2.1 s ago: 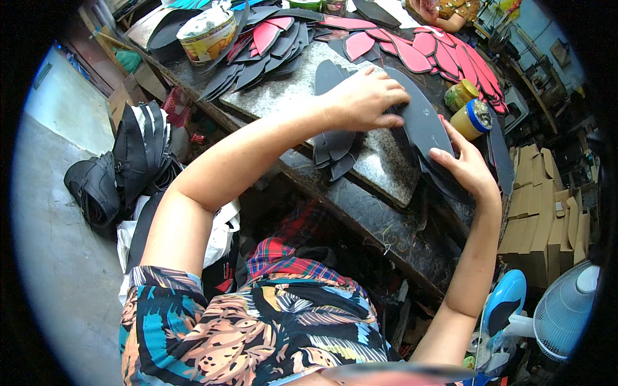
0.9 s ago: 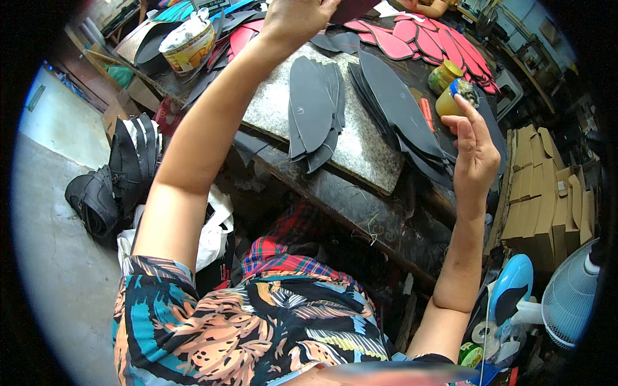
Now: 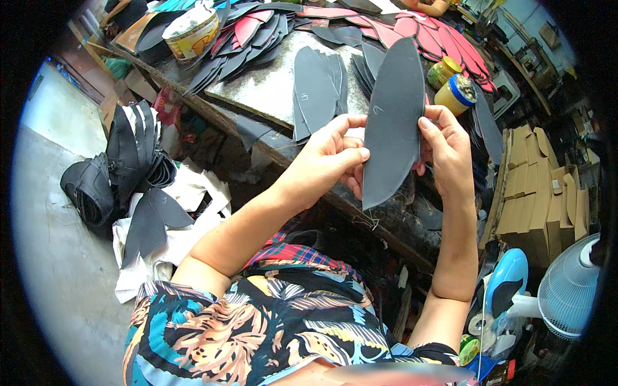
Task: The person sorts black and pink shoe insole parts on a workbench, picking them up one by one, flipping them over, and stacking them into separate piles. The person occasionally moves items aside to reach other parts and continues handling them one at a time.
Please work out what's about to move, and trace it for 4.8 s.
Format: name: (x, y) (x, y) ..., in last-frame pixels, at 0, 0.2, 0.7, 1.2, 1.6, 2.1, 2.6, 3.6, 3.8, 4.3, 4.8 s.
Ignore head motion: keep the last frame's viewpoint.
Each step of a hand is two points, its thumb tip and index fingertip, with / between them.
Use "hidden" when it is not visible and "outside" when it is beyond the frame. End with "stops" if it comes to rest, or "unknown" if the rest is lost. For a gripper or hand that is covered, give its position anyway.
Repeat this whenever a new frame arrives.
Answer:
black leaf-shaped insole piece: (394, 121) (369, 100) (313, 99) stops
long tapered black and pink piece: hidden hidden (379, 30) (369, 26) (368, 26) (401, 56) (407, 40) (429, 61) (380, 111) (361, 148) (508, 113)
left hand: (371, 150)/(375, 123) (345, 127)/(342, 92) (299, 83)/(286, 64) (302, 83)/(293, 74) (303, 84)/(294, 76) (303, 85)/(294, 78) (299, 84)/(293, 78) (299, 81)/(289, 69) (313, 96)/(271, 42) (302, 92)/(302, 85) (273, 66)/(278, 76)
right hand: (421, 117)/(414, 113) (423, 118)/(420, 118) (419, 76)/(418, 66) (381, 54)/(369, 27) (381, 47)/(358, 20) (389, 54)/(382, 36) (415, 34)/(407, 28) (450, 51)/(436, 38) (407, 92)/(388, 78) (384, 134)/(363, 113) (528, 115)/(523, 98)

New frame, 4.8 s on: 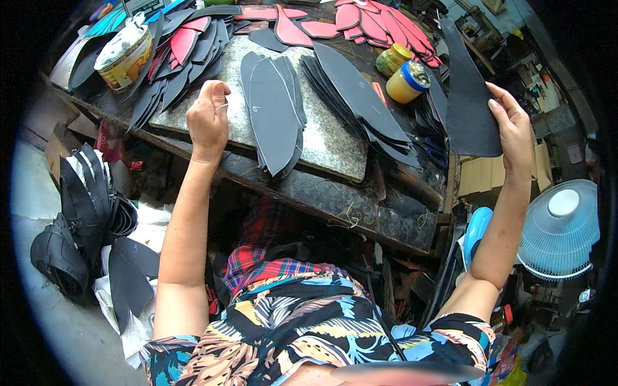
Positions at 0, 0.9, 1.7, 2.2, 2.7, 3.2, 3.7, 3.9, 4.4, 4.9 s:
long tapered black and pink piece: (469, 101) (490, 119) (468, 128) (461, 133) (448, 125) (441, 136) (429, 122) (449, 131) (304, 165) (474, 94)
black leaf-shaped insole piece: (437, 98) (437, 98) (437, 98) (437, 98) (437, 98) (431, 102) (440, 93) (457, 89) (282, 89) (279, 102)
left hand: (219, 83)/(225, 91) (202, 83)/(214, 76) (219, 91)/(216, 77) (220, 91)/(218, 79) (223, 89)/(222, 81) (224, 89)/(224, 81) (225, 88)/(225, 80) (228, 89)/(227, 78) (249, 91)/(243, 70) (245, 95)/(246, 87)
right hand: (487, 98)/(481, 82) (505, 122)/(504, 106) (484, 129)/(485, 114) (472, 139)/(477, 125) (459, 133)/(471, 113) (456, 132)/(455, 125) (438, 118)/(439, 113) (456, 122)/(457, 116) (320, 143)/(322, 133) (480, 94)/(482, 88)

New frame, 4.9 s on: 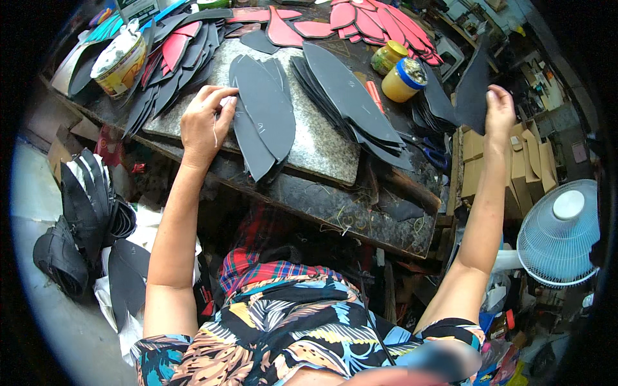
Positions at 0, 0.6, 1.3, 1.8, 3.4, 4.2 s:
long tapered black and pink piece: (283, 32) (283, 32) (337, 9) (398, 58) hidden (447, 108)
right hand: (480, 91)/(482, 84) (296, 25)/(300, 10) (380, 7)/outside (448, 69)/(438, 55) (308, 26)/(300, 11) (263, 31)/(259, 27)

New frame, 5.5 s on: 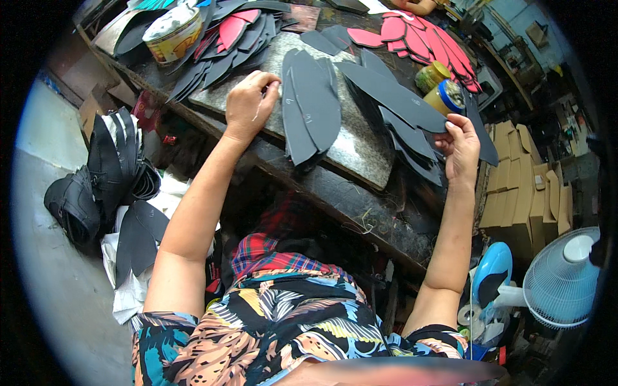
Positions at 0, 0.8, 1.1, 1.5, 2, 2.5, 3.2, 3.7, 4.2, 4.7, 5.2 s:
black leaf-shaped insole piece: hidden hidden hidden hidden hidden (230, 93) (266, 73) (243, 91) (296, 80) (268, 74) (243, 100)
pink and black leaf-shaped insole piece: hidden hidden hidden hidden hidden (257, 36) (264, 47) stops
small black and pink oval piece: hidden hidden hidden hidden hidden (293, 50) (304, 71) stops
left hand: (277, 83)/(277, 81) (293, 91)/(291, 74) (305, 99)/(301, 85) (260, 26)/(245, 6) (231, 17)/(228, 13) (296, 80)/(300, 67) (263, 93)/(257, 60) (254, 74)/(244, 53) (307, 69)/(303, 52) (270, 55)/(270, 54) (238, 78)/(245, 76)
right hand: (449, 121)/(448, 114) (446, 124)/(448, 119) (383, 155)/(382, 139) (334, 176)/(341, 134) (332, 175)/(333, 138) (332, 174)/(330, 139) (332, 172)/(331, 134) (332, 171)/(328, 134) (334, 170)/(329, 135) (335, 168)/(332, 134) (295, 97)/(286, 65)

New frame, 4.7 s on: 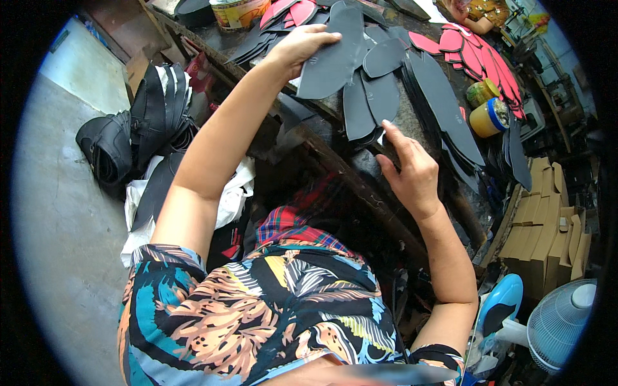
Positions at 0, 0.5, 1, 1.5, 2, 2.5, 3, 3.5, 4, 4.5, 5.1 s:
black leaf-shaped insole piece: (333, 56) (305, 75) (316, 84) (322, 136) (306, 144) (329, 120) (340, 105) hidden hidden hidden hidden
pink and black leaf-shaped insole piece: (342, 25) (342, 25) (359, 22) (329, 75) (321, 93) (356, 71) (368, 82) hidden hidden hidden hidden
small black and pink oval piece: (383, 57) (383, 57) (383, 57) (383, 57) (382, 65) (432, 4) hidden hidden hidden hidden hidden
stack of black insole pieces: hidden hidden hidden hidden hidden hidden (370, 102) (366, 90) (378, 83) (369, 83) (371, 85)
left hand: (338, 39)/(337, 38) (304, 54)/(310, 54) (307, 60)/(317, 57) (325, 66)/(329, 58) (307, 74)/(315, 62) (343, 51)/(347, 42) (359, 57)/(337, 30) (359, 67)/(345, 47) (376, 84)/(360, 62) (363, 81)/(331, 63) (367, 89)/(343, 66)
right hand: (383, 155)/(388, 120) (357, 81)/(353, 50) (387, 45)/(385, 32) (339, 142)/(344, 109) (404, 73)/(377, 52) outside (431, 79)/(455, 64) (382, 78)/(397, 68) (375, 89)/(411, 71) (371, 91)/(408, 56) (376, 92)/(406, 75)

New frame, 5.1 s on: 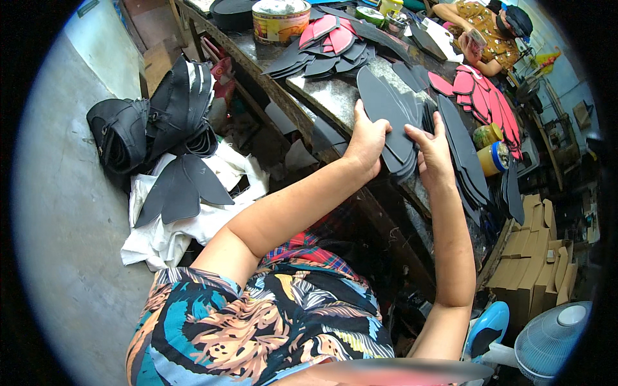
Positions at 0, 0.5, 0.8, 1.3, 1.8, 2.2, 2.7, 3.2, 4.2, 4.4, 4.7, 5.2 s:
stack of black insole pieces: (394, 121) (398, 122) (398, 138) (408, 136) (412, 115) (399, 124) stops
bunch of black and pink insole pieces: hidden hidden hidden hidden (335, 37) (335, 37) (333, 37) (337, 41) (343, 66) (397, 117) (429, 159) (479, 145)
left hand: (391, 124)/(369, 98) (396, 130)/(412, 77) (382, 143)/(406, 95) (394, 144)/(423, 98) (406, 121)/(388, 82) (401, 114)/(378, 91) (328, 36)/(317, 30) (318, 45)/(313, 39) (316, 82)/(318, 60) (370, 139)/(369, 111) (408, 200)/(396, 210) (403, 220)/(406, 213)
right hand: (399, 129)/(423, 114) (402, 146)/(411, 92) (407, 173)/(429, 127) (404, 156)/(428, 115) (410, 151)/(427, 130) (400, 169)/(427, 138) (404, 171)/(428, 143) (403, 169)/(422, 143) (415, 168)/(426, 143) (421, 172)/(413, 150) (428, 166)/(427, 151) (488, 134)/(490, 121)

